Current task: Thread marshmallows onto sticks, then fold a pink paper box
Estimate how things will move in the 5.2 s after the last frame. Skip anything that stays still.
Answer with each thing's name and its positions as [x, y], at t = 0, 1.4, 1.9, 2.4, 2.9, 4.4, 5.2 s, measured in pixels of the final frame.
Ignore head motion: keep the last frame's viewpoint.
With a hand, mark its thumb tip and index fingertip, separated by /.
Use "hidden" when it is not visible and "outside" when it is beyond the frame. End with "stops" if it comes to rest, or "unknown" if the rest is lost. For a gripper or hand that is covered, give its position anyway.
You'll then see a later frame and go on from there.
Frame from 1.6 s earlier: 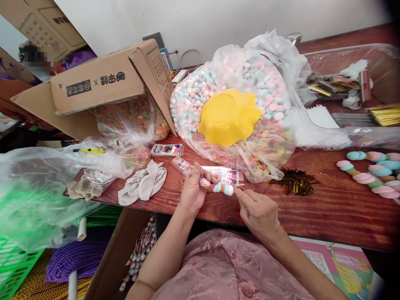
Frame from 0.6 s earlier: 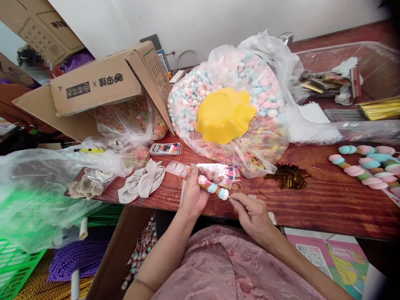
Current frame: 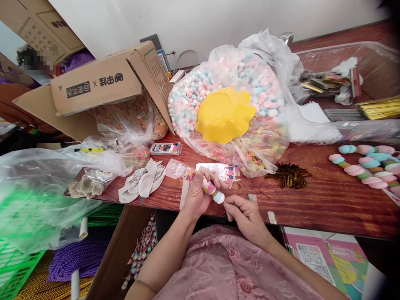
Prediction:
pastel marshmallow skewer: [211, 190] [178, 197] [188, 195] [195, 189] [190, 186] [201, 170] [214, 183]
clear printed candy wrapper: [186, 173] [161, 187] [176, 189] [183, 181] [180, 178] [201, 166] [215, 180]
left hand: [199, 172]/[209, 181] [173, 186]/[177, 193] [171, 173]/[179, 180] [179, 167]/[184, 172] [189, 175]/[192, 183] [205, 185]/[211, 188] [221, 207]/[213, 216]
right hand: [226, 203]/[226, 212] [201, 218]/[208, 229] [217, 209]/[214, 208] [223, 205]/[222, 208] [203, 203]/[208, 213] [218, 194]/[212, 190] [228, 202]/[226, 203]

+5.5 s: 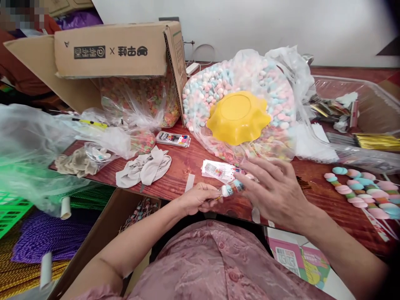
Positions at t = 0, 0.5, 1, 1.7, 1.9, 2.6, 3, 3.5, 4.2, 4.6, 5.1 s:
pastel marshmallow skewer: [234, 187] [236, 204] [237, 220] [206, 166] [205, 165] [233, 179] [237, 178] [239, 179] [246, 179] [251, 180] [254, 187]
clear printed candy wrapper: [236, 185] [236, 204] [237, 220] [207, 163] [206, 162] [236, 176] [240, 176] [242, 177] [249, 177] [255, 178] [258, 186]
gold twist tie: hidden hidden hidden hidden hidden [255, 190] [223, 190] [226, 188] [235, 195] [236, 186] [239, 190]
left hand: [225, 194]/[223, 203] [229, 207]/[231, 213] [225, 226]/[224, 233] [207, 180]/[205, 184] [208, 182]/[206, 183] [225, 192]/[221, 204] [228, 194]/[230, 204] [229, 192]/[223, 204] [235, 191]/[227, 202] [241, 191]/[236, 202] [241, 195]/[232, 204]
right hand: [247, 188]/[230, 179] [240, 204]/[244, 209] [236, 220]/[241, 221] [332, 202]/[325, 200] [297, 200]/[292, 200] [262, 200]/[257, 195] [236, 197]/[223, 190] [235, 198]/[224, 189] [239, 203]/[239, 203] [238, 199]/[239, 201] [242, 200]/[243, 204]

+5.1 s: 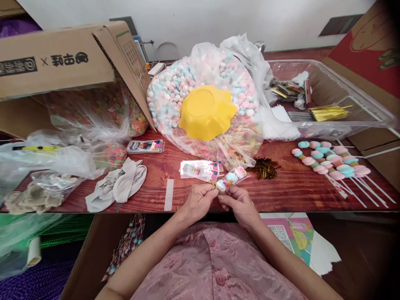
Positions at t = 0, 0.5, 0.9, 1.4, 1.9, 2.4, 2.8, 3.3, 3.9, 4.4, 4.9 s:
pastel marshmallow skewer: [229, 180] [246, 241] [247, 265] [245, 219] [242, 174] [223, 180] [216, 178] [151, 236] hidden hidden hidden
clear printed candy wrapper: [232, 178] [250, 245] [252, 269] [249, 218] [245, 171] [222, 179] [216, 177] [152, 235] hidden hidden hidden
gold twist tie: [215, 186] [222, 214] [219, 241] [226, 225] [233, 207] [241, 187] hidden hidden hidden hidden hidden
pastel marshmallow skewer: [311, 163] [311, 163] [311, 163] [311, 163] [311, 163] [311, 163] [311, 163] [311, 163] [311, 163] [311, 163] [286, 166]
left hand: [217, 191]/[211, 202] [222, 228]/[218, 231] [219, 247]/[213, 250] [209, 205]/[206, 210] [219, 202]/[235, 195] [221, 188]/[220, 173] [208, 177]/[213, 167] [147, 239]/[159, 238] [199, 173]/[204, 173] [196, 175]/[202, 172] [198, 173]/[201, 175]
right hand: [218, 196]/[222, 198] [230, 225]/[229, 228] [230, 241]/[221, 241] [216, 196]/[220, 200] [233, 196]/[230, 202] [239, 200]/[231, 203] [226, 183]/[221, 187] [192, 213]/[191, 213] [278, 185]/[271, 185] unknown

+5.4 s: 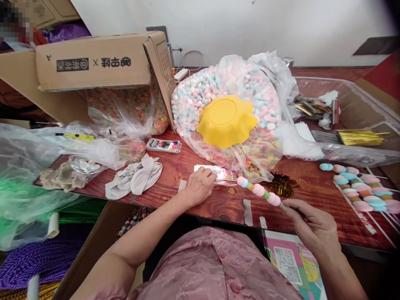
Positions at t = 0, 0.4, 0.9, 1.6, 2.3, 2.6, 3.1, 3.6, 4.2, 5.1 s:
pastel marshmallow skewer: [259, 191] [255, 197] [250, 195] [247, 194] [243, 198] [246, 201] [256, 203] [243, 201] [238, 192] [227, 201]
clear printed candy wrapper: hidden [214, 174] [216, 178] [216, 186] [216, 185] [217, 186] [219, 189] [216, 188] [215, 189] [203, 193]
left hand: [212, 182]/[213, 183] [213, 181]/[210, 185] [212, 183]/[209, 188] [215, 187]/[210, 188] [217, 190]/[212, 190] [217, 189]/[211, 189] [217, 190]/[211, 189] [217, 191]/[212, 190] [218, 193]/[214, 193] [223, 202]/[221, 199]
right hand: [284, 208]/[281, 207] [279, 215]/[277, 214] [273, 210]/[271, 210] [272, 209]/[269, 208] [273, 215]/[265, 211] [276, 220]/[267, 215] [285, 223]/[280, 219] [278, 217]/[269, 213] [274, 200]/[264, 199] [257, 213]/[249, 211]

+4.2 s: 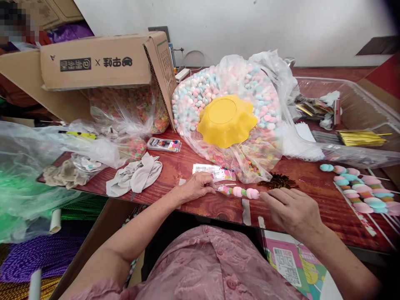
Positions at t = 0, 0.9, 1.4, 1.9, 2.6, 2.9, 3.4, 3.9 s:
pastel marshmallow skewer: [238, 192] [227, 201] [226, 202] [219, 207] [222, 219] [215, 208] [224, 214] [217, 200]
clear printed candy wrapper: [214, 188] [202, 192] [198, 193] [198, 199] [220, 220] [213, 211] [224, 214] [217, 200]
left hand: [217, 192]/[213, 192] [221, 201]/[220, 198] [210, 198]/[212, 196] [218, 206]/[218, 203] [241, 214]/[227, 221] [234, 197]/[229, 203] [236, 202]/[236, 206] [227, 181]/[225, 190]
right hand: [272, 199]/[262, 198] [255, 212]/[247, 210] [257, 215]/[248, 215] [236, 214]/[234, 220] [239, 205]/[232, 204] [243, 194]/[240, 181] [249, 181]/[248, 183] [234, 187]/[236, 177]

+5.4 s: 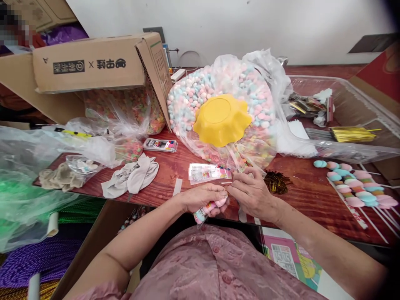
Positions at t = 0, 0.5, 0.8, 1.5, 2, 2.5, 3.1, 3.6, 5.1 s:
pastel marshmallow skewer: [212, 207] [203, 214] [201, 227] [221, 206] [215, 209] [216, 212] [212, 211] [211, 211] [216, 212]
clear printed candy wrapper: [208, 210] [200, 217] [197, 229] [207, 218] [213, 211] [215, 214] [210, 215] [209, 214] [214, 217]
gold twist tie: hidden hidden hidden hidden [278, 183] [264, 188] [231, 199] [234, 196] [221, 193]
left hand: [230, 195]/[222, 206] [222, 202]/[218, 212] [226, 223]/[215, 230] [224, 206]/[223, 214] [228, 202]/[221, 206] [230, 199]/[228, 201] [224, 197]/[221, 201] [224, 198]/[225, 198] [227, 199]/[222, 208]
right hand: [232, 192]/[228, 197] [227, 205]/[219, 199] [230, 218]/[225, 222] [261, 202]/[256, 201] [290, 185]/[286, 187] [274, 196]/[267, 193] [235, 206]/[237, 206] [236, 203]/[241, 195] [230, 204]/[229, 195]

